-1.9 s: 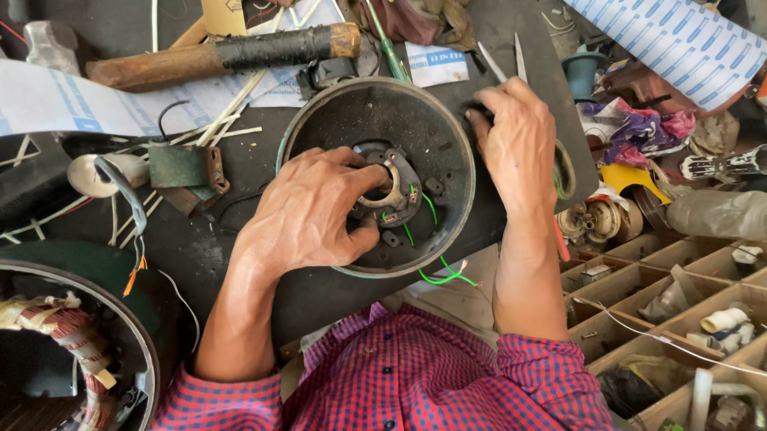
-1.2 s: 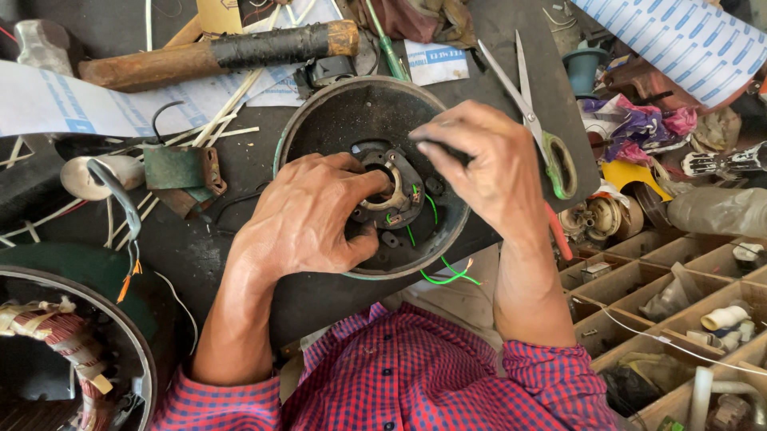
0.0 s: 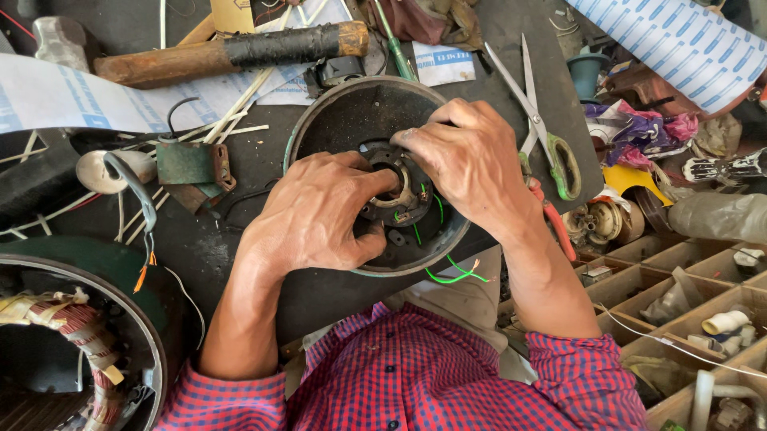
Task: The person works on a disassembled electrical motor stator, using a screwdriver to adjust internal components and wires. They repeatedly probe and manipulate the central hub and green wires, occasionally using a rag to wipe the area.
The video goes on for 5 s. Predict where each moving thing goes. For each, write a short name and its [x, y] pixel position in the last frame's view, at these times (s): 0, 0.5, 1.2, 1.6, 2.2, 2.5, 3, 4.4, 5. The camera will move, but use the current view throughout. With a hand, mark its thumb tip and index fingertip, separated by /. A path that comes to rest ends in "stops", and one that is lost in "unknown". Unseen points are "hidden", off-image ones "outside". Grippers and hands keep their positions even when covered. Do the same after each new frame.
left hand: [373, 236]/[389, 178] [375, 238]/[389, 182] [376, 237]/[387, 190] [378, 234]/[388, 189] [378, 233]/[385, 196] [379, 234]/[388, 192] [380, 234]/[388, 195] [378, 237]/[386, 197] [371, 236]/[382, 199]
right hand: [412, 156]/[400, 137] [415, 166]/[398, 141] [416, 164]/[411, 155] [419, 165]/[414, 152] [429, 167]/[415, 154] [429, 168]/[418, 156] [424, 173]/[415, 158] [424, 175]/[416, 157] [519, 119]/[528, 105]

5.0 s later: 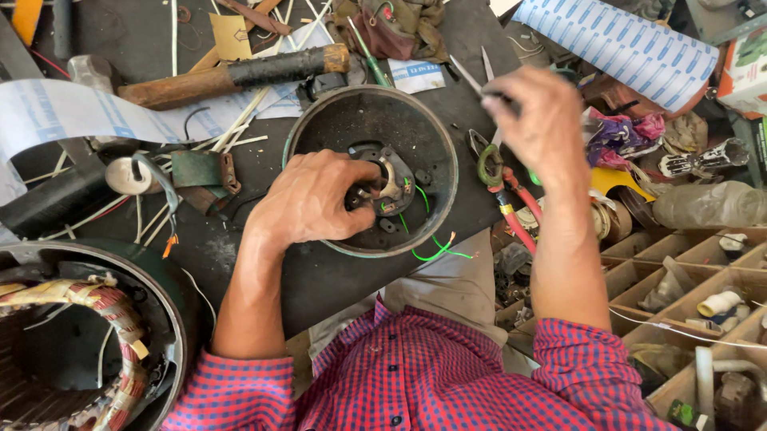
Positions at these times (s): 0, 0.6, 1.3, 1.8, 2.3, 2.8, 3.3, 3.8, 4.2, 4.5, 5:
left hand: [364, 211]/[372, 180] [327, 133]/[341, 119] [307, 107]/[319, 97] [310, 108]/[319, 95] [306, 107]/[311, 89] [301, 111]/[303, 86] [306, 110]/[307, 81] [307, 110]/[310, 85] [317, 115]/[316, 86] [327, 117]/[336, 107] [317, 113]/[327, 100]
right hand: [485, 104]/[491, 90] [470, 138]/[464, 119] [372, 215]/[361, 205] [368, 214]/[361, 204] [366, 208]/[360, 194] [357, 207]/[350, 191] [357, 206]/[344, 194] [353, 205]/[343, 189] [359, 208]/[358, 185] [370, 212]/[365, 197] [358, 215]/[358, 196]

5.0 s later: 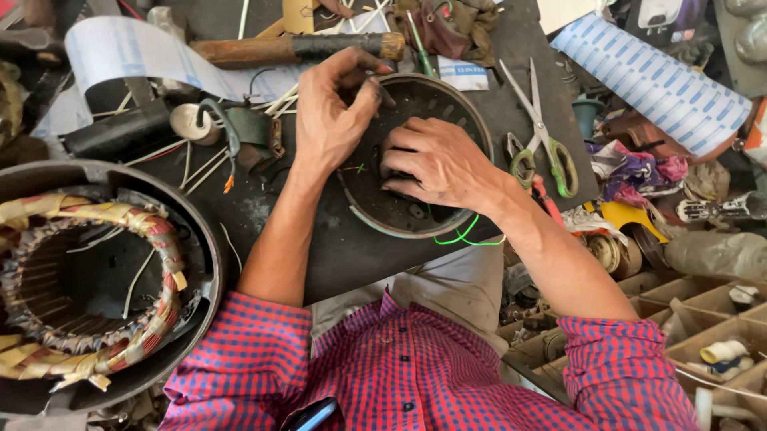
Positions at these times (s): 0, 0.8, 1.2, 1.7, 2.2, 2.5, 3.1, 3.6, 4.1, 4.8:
green-handled screwdriver: [422, 51] [422, 51] [419, 46] [488, 64] [459, 116] [457, 118] [452, 113] stops
right hand: [390, 190]/[393, 170] [431, 64]/[440, 56] [429, 65]/[429, 57] [483, 78]/[497, 58] [457, 125]/[473, 81] [455, 128]/[463, 84] [431, 124]/[453, 67] [437, 128]/[448, 66] [435, 128]/[451, 68] [436, 128]/[448, 83]

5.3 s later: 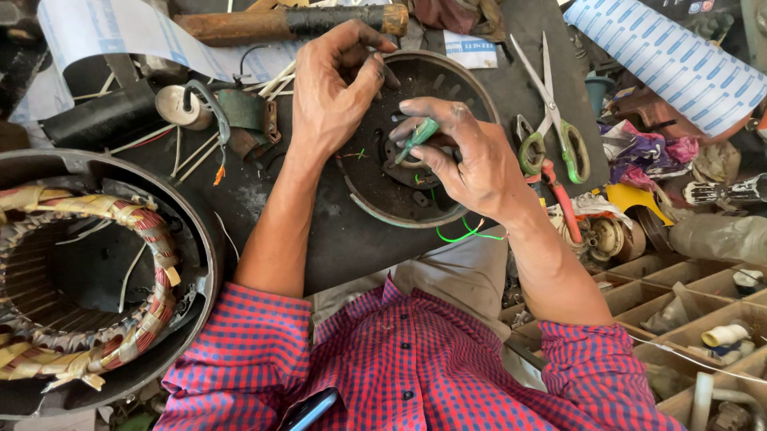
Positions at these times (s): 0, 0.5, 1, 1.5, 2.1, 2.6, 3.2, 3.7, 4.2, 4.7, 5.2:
green-handled screwdriver: [417, 136] [414, 136] [404, 144] [405, 145] [404, 141] [410, 145] [410, 144] [404, 150] [402, 147] [400, 149] [448, 129]
right hand: [413, 150]/[409, 103] [408, 153]/[404, 104] [400, 164]/[398, 121] [400, 162]/[392, 109] [395, 163]/[389, 108] [403, 161]/[393, 114] [404, 158]/[410, 106] [403, 163]/[379, 133] [400, 162]/[383, 129] [392, 166]/[381, 136] [437, 139]/[445, 93]

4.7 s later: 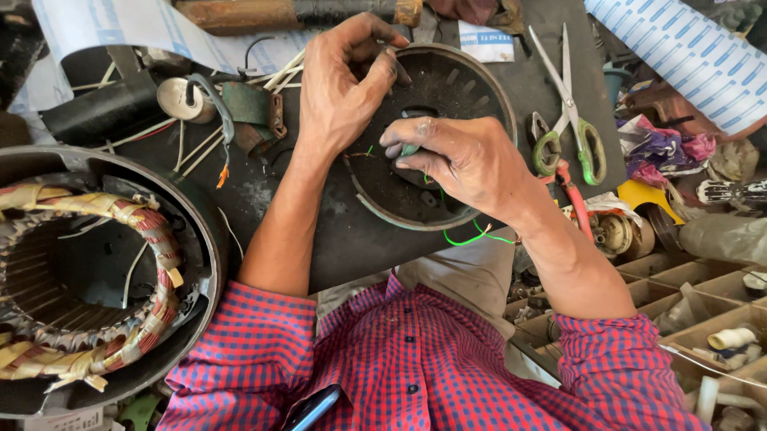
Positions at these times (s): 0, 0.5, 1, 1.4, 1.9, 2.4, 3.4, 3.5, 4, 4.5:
green-handled screwdriver: [409, 148] [460, 128] [503, 104] [497, 100] [470, 102] [475, 94] [435, 138] [433, 138] [415, 145] [414, 143]
right hand: [400, 165]/[390, 134] [447, 137]/[458, 90] [486, 109]/[518, 68] [482, 107]/[504, 63] [453, 117]/[458, 66] [458, 106]/[476, 63] [418, 152]/[425, 110] [417, 151]/[424, 110] [406, 164]/[393, 117] [400, 159]/[406, 125]

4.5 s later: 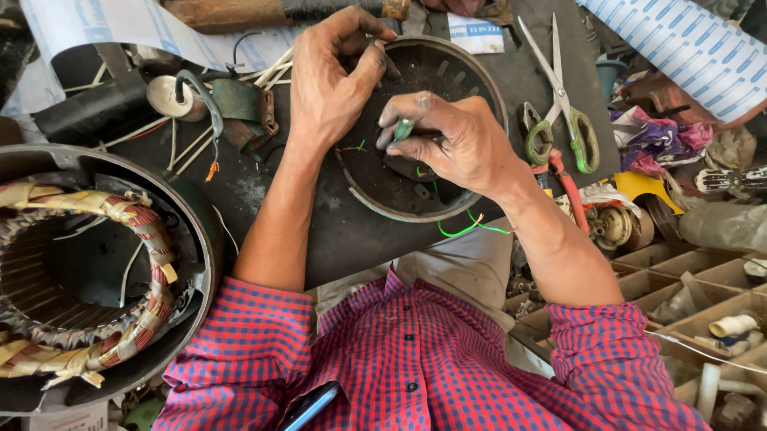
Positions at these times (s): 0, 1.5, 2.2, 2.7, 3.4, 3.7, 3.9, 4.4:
green-handled screwdriver: [401, 131] [511, 60] stops
left hand: [374, 46]/[383, 39] [416, 227]/[440, 152] [416, 211]/[425, 133] [417, 215]/[430, 145] [419, 216]/[415, 125] [423, 215]/[421, 126] [425, 217]/[424, 128] [443, 208]/[438, 88]
right hand: [389, 148]/[392, 113] [454, 246]/[478, 220] [425, 241]/[442, 217] [422, 237]/[435, 221] [428, 223]/[438, 219] [431, 229]/[441, 215] [516, 229]/[489, 195] [484, 150]/[466, 120]

